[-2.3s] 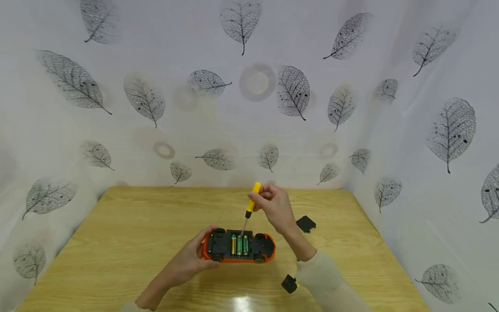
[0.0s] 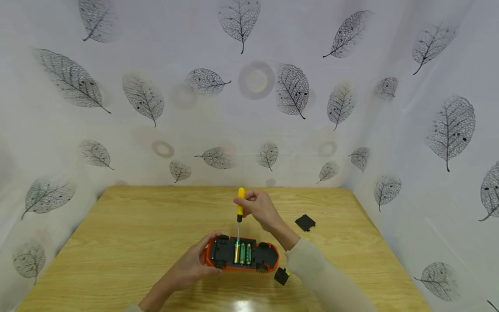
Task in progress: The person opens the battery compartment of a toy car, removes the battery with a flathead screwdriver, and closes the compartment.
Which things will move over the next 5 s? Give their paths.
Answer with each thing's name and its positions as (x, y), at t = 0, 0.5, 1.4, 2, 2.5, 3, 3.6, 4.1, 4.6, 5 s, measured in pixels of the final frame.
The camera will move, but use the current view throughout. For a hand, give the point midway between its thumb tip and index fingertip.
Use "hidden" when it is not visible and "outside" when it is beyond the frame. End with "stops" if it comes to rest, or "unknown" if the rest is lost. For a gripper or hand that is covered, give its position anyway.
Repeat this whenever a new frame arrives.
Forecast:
orange toy car: (242, 255) (241, 253) (235, 241) (235, 240) (232, 239) (230, 236) (230, 237) (232, 238) (233, 241) (233, 243)
yellow-handled screwdriver: (239, 213) (241, 213) (254, 214) (251, 220) (249, 234) (247, 250) (249, 252) (267, 222) (262, 212) (259, 212)
green and gold battery: (237, 251) (236, 250) (231, 239) (231, 238) (229, 236) (225, 233) (225, 234) (226, 236) (227, 239) (228, 240)
green and gold battery: (242, 253) (242, 252) (237, 240) (237, 239) (234, 237) (231, 234) (231, 235) (232, 237) (233, 240) (233, 241)
left hand: (223, 252) (222, 251) (217, 242) (217, 241) (215, 239) (212, 237) (212, 237) (211, 239) (213, 242) (213, 243)
right hand: (237, 201) (238, 202) (255, 207) (249, 220) (246, 235) (244, 253) (248, 255) (270, 221) (266, 209) (261, 210)

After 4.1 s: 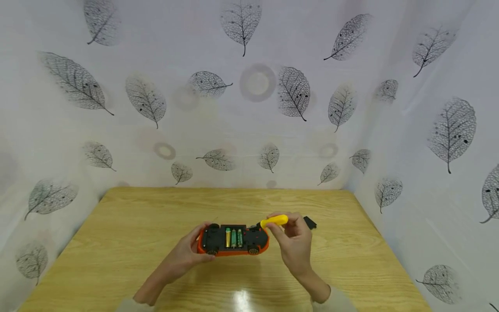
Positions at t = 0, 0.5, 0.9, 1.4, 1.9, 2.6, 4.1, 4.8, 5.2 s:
orange toy car: (233, 239) (234, 243) (234, 244) (235, 244) (235, 244) (236, 249) stops
yellow-handled screwdriver: hidden hidden (259, 209) (249, 205) (252, 208) (256, 209) (282, 206) (281, 224) (279, 225)
green and gold battery: (228, 237) (228, 240) (229, 241) (228, 242) (229, 243) (231, 247) stops
green and gold battery: (233, 238) (235, 241) (234, 242) (235, 243) (235, 243) (237, 248) (234, 249) stops
left hand: (213, 240) (214, 243) (214, 244) (215, 244) (215, 244) (218, 249) (214, 251) stops
right hand: (271, 222) (267, 210) (262, 211) (258, 213) (257, 213) (249, 203) (280, 197) (280, 214) (278, 216)

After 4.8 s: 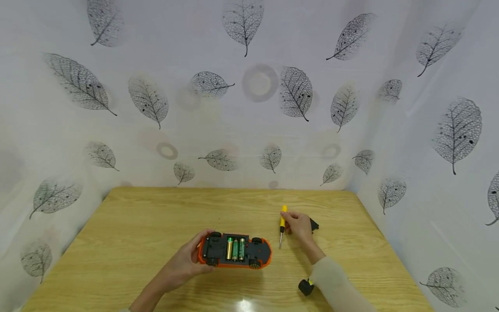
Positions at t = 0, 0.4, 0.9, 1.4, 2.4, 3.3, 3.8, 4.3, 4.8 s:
right hand: (282, 215) (280, 217) (278, 216) (278, 217) (284, 212) (251, 221) (236, 233) (232, 240) (232, 241)

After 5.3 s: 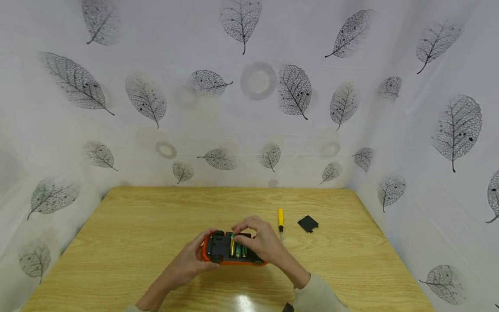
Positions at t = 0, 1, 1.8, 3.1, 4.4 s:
green and gold battery: (232, 245) (254, 218) (298, 231) (296, 251) (294, 254)
right hand: (232, 239) (258, 217) (300, 224) (294, 245) (291, 247)

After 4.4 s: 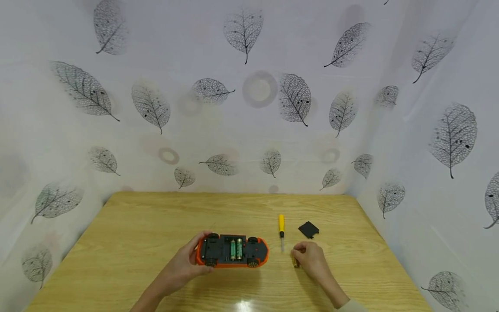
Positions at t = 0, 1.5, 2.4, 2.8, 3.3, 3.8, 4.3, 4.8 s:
green and gold battery: (232, 250) (234, 249) (238, 249) (239, 250) (241, 250) (240, 253) (240, 256) (240, 259)
right hand: (292, 252) (274, 233) (237, 253) (237, 255) (236, 249) (235, 258) (235, 260) (237, 264)

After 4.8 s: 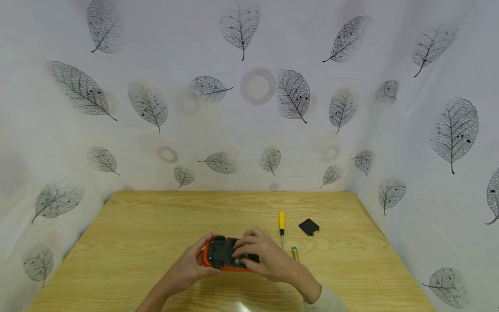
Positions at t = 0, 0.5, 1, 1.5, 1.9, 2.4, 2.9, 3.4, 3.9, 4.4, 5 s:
green and gold battery: (239, 257) (240, 251) (268, 225) (297, 228) (306, 233) (309, 245) (308, 252) (307, 256) stops
right hand: (236, 262) (238, 252) (267, 227) (296, 226) (305, 231) (309, 243) (308, 250) (306, 254) (305, 255) (306, 252) (298, 235)

